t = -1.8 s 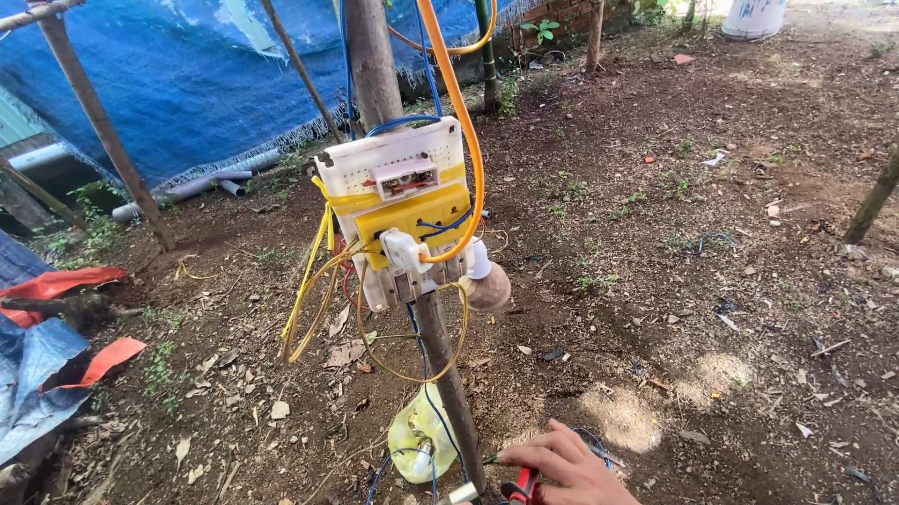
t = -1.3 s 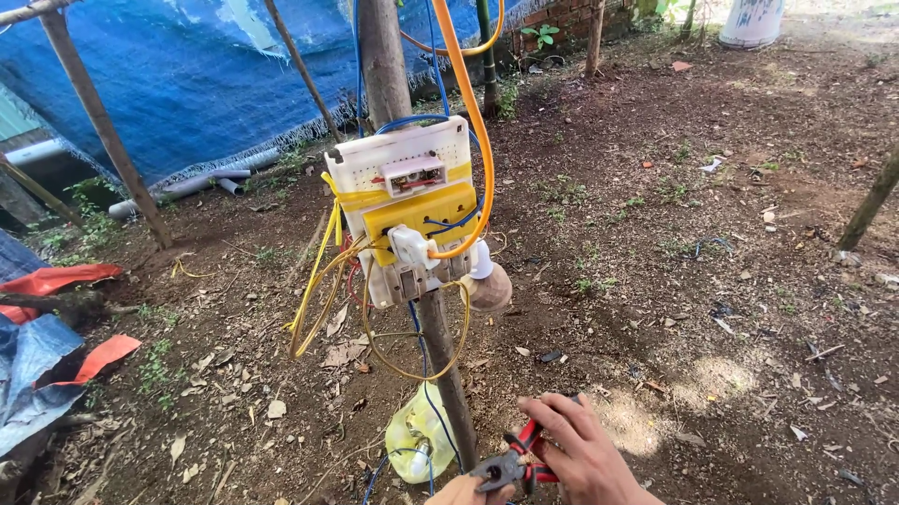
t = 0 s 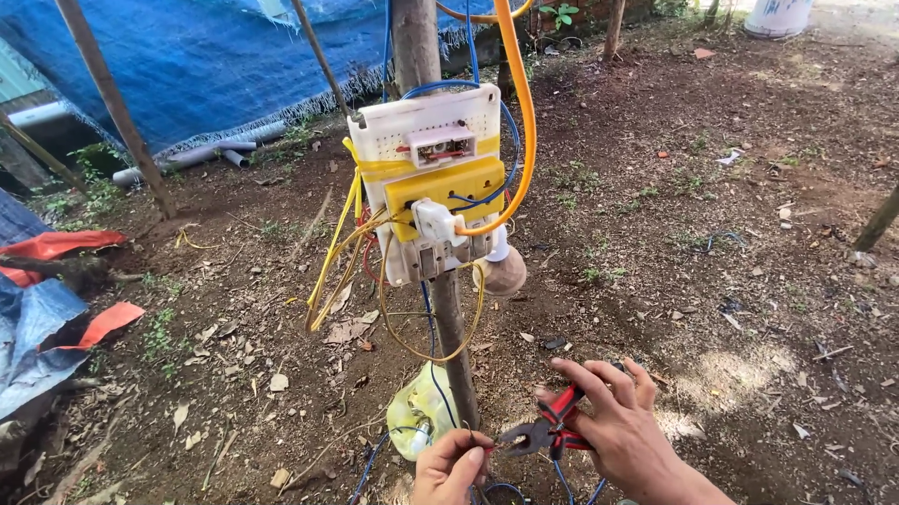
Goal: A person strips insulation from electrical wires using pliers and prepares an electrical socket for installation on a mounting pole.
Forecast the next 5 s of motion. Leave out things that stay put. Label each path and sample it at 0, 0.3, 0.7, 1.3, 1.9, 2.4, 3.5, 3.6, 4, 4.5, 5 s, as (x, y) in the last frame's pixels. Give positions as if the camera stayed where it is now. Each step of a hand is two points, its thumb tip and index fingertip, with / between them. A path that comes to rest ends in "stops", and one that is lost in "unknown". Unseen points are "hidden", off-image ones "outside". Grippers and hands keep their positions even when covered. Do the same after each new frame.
red and black pliers: (552, 429) (561, 419) (562, 418) (542, 465) (542, 462) (543, 451) (552, 440) (553, 448) (556, 471) (555, 457) (574, 404)
thin red electrical wire: (496, 445) (493, 446) (483, 444) hidden hidden hidden (514, 467) (523, 476) (541, 498) (547, 487) (524, 455)
left hand: (479, 451)/(491, 445) (477, 448)/(488, 444) (470, 445)/(480, 442) (525, 467)/(521, 461) (526, 466)/(521, 463) (523, 466)/(527, 458) (511, 468)/(517, 471) (519, 477)/(523, 483) (531, 497)/outside (542, 489)/(547, 481) (519, 459)/(524, 460)
right hand: (574, 424)/(543, 397) (572, 418)/(567, 416) (559, 430)/(561, 428) (544, 451)/(558, 461) (540, 454)/(558, 466) (539, 447)/(549, 446) (539, 473)/(542, 456) (540, 472)/(546, 464) (554, 470)/(542, 456) (553, 481)/(552, 476) (556, 456)/(544, 433)

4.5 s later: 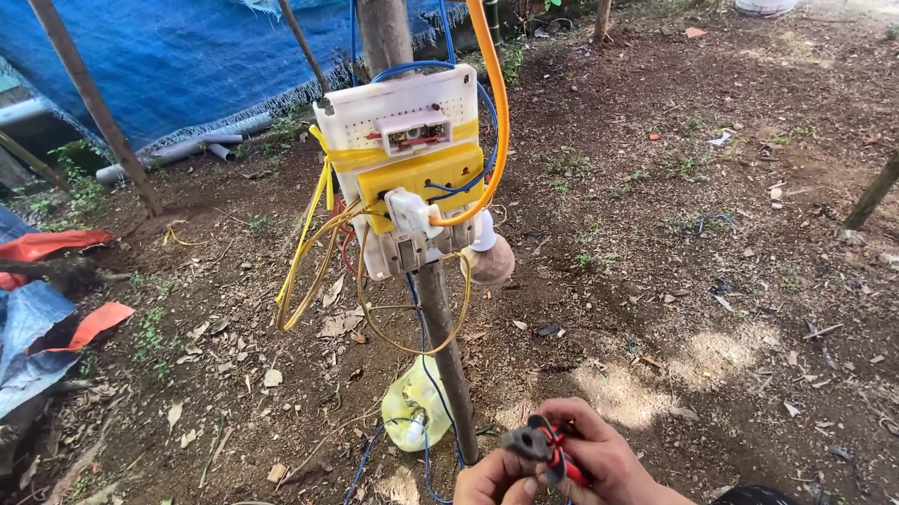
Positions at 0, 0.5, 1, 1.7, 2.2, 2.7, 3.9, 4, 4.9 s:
red and black pliers: (548, 449) (566, 395) (553, 418) (554, 422) (553, 422) (575, 403) (554, 439) (548, 448) (557, 448)
thin red electrical wire: (541, 478) (518, 447) (530, 456) (531, 482) (545, 476) (518, 470) (517, 474) (524, 482) (525, 484)
left hand: (536, 480)/(541, 472) (513, 451)/(518, 451) (526, 464)/(525, 462) (521, 467)/(530, 478) (540, 478)/(532, 484) (516, 461)/(518, 465) (513, 463)/(521, 472) (516, 465)/(526, 470) (513, 463)/(532, 466)
right hand: (545, 474)/(545, 467) (549, 447)/(537, 425) (536, 452)/(535, 451) (544, 461)/(527, 438) (532, 461)/(540, 462) (552, 446)/(542, 425) (537, 484)/(527, 451) (534, 482)/(531, 460) (547, 478)/(554, 469)

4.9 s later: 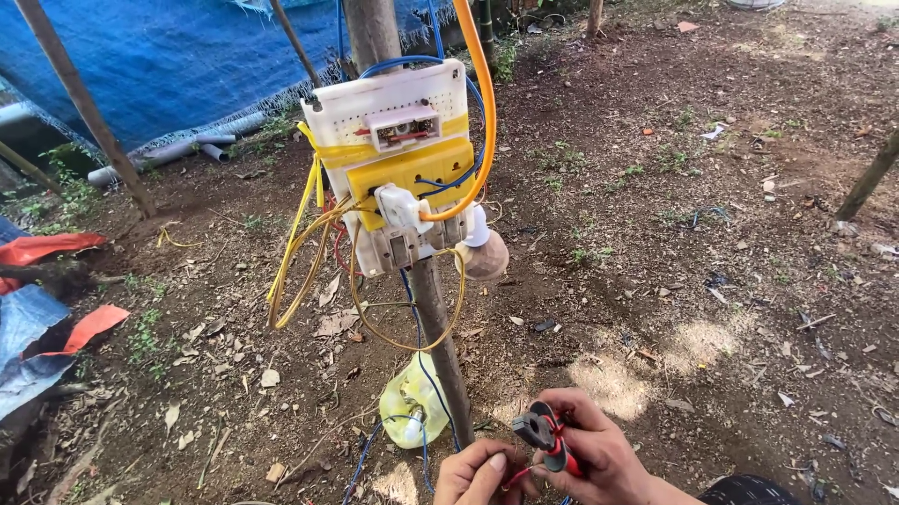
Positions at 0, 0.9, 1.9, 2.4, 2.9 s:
red and black pliers: (549, 439) (557, 432) (544, 414) (539, 423) (541, 425)
thin red electrical wire: (518, 476) (523, 467) (490, 474) (492, 467) (513, 444)
left hand: (507, 455)/(525, 459) (508, 458)/(528, 459) (479, 461)/(491, 474) (464, 439)/(492, 464) (491, 449)/(509, 452)
right hand: (540, 469)/(547, 460) (543, 467)/(537, 452) (544, 444)/(547, 442) (538, 449)/(553, 452) (535, 453)/(526, 446)

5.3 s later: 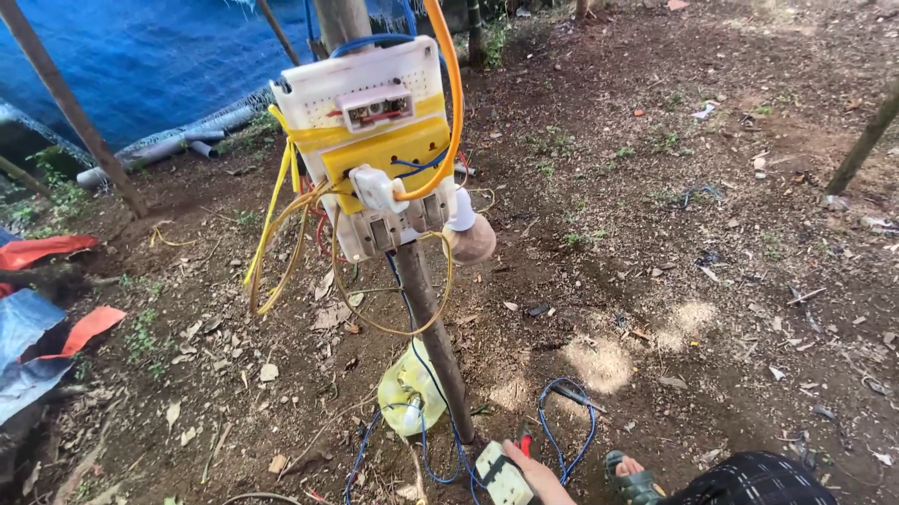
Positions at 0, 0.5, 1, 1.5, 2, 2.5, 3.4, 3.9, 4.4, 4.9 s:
red and black pliers: (525, 443) (612, 263) (702, 234) (564, 299) (524, 328) (519, 338) (523, 339) (532, 335) (537, 334) (536, 344)
white socket block with black tape: (503, 477) (581, 302) (644, 273) (536, 388) (508, 377) (505, 387) (505, 374) (506, 382) (500, 379) (490, 386)
right hand: (512, 441)/(500, 453) (586, 272)/(570, 285) (666, 245)/(662, 235) (542, 348)/(541, 333) (514, 376)/(503, 354) (509, 384)/(504, 380) (509, 392)/(499, 356) (519, 380)/(508, 347) (515, 376)/(507, 349) (505, 390)/(501, 365)

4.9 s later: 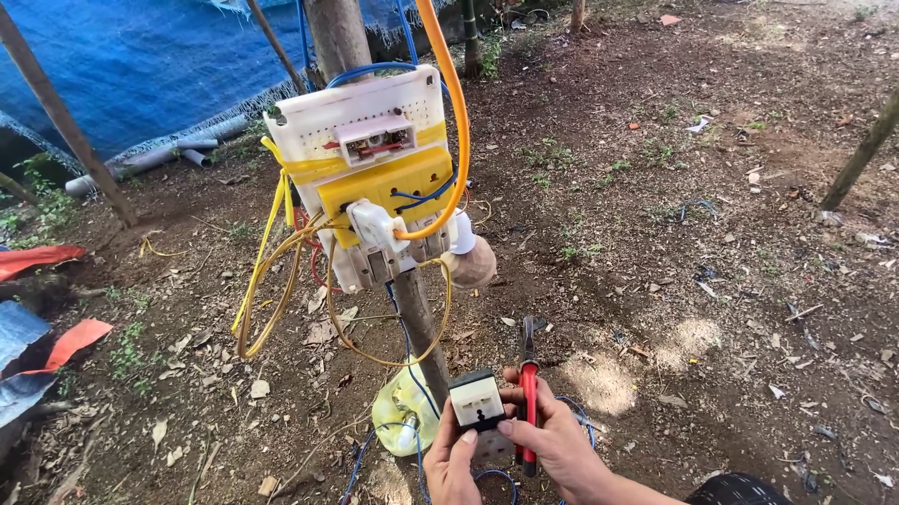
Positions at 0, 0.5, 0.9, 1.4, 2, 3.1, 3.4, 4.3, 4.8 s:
white socket block with black tape: (482, 418) (483, 427) (490, 430) (488, 425) (488, 421) (498, 424) stops
left hand: (471, 435)/(451, 398) (465, 437)/(461, 400) (487, 438)/(489, 399) (499, 434)/(478, 397) (500, 429)/(458, 399) (478, 433)/(469, 409) (484, 434)/(473, 410) (494, 440)/(479, 419) (489, 440)/(477, 421)
right hand: (497, 424)/(493, 396) (504, 431)/(506, 409) (508, 430)/(513, 411) (507, 429)/(502, 396) (502, 430)/(492, 388) (512, 416)/(504, 408) (515, 415)/(506, 406) stops

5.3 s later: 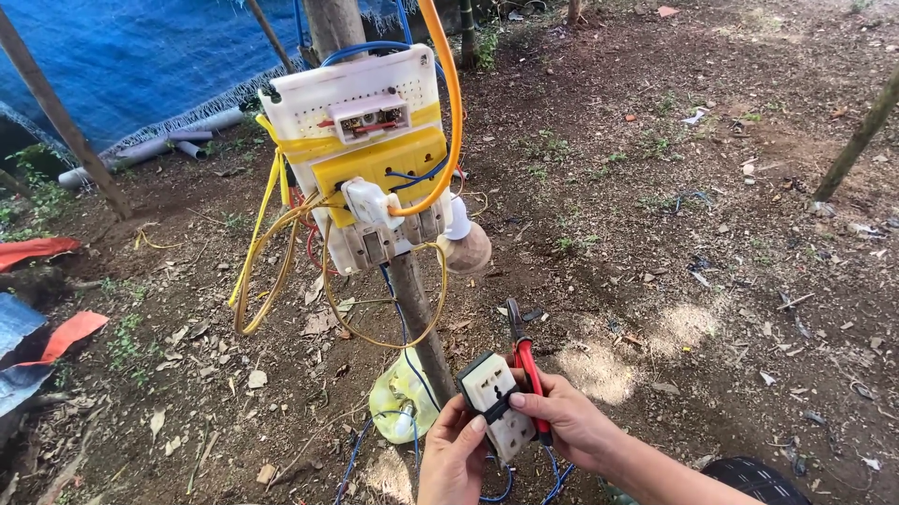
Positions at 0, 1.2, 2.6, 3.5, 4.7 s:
red and black pliers: (524, 351) (531, 352) (530, 334) (508, 363) (518, 358)
white socket block with black tape: (499, 407) (491, 404) (441, 396) (459, 401) (485, 411)
left hand: (481, 421)/(474, 396) (490, 412)/(479, 384) (450, 417)/(421, 377) (462, 418)/(449, 379) (487, 420)/(469, 383)
right hand: (507, 400)/(496, 377) (506, 409)/(502, 365) (506, 387)/(494, 366) (485, 406)/(478, 371) (492, 414)/(489, 369)

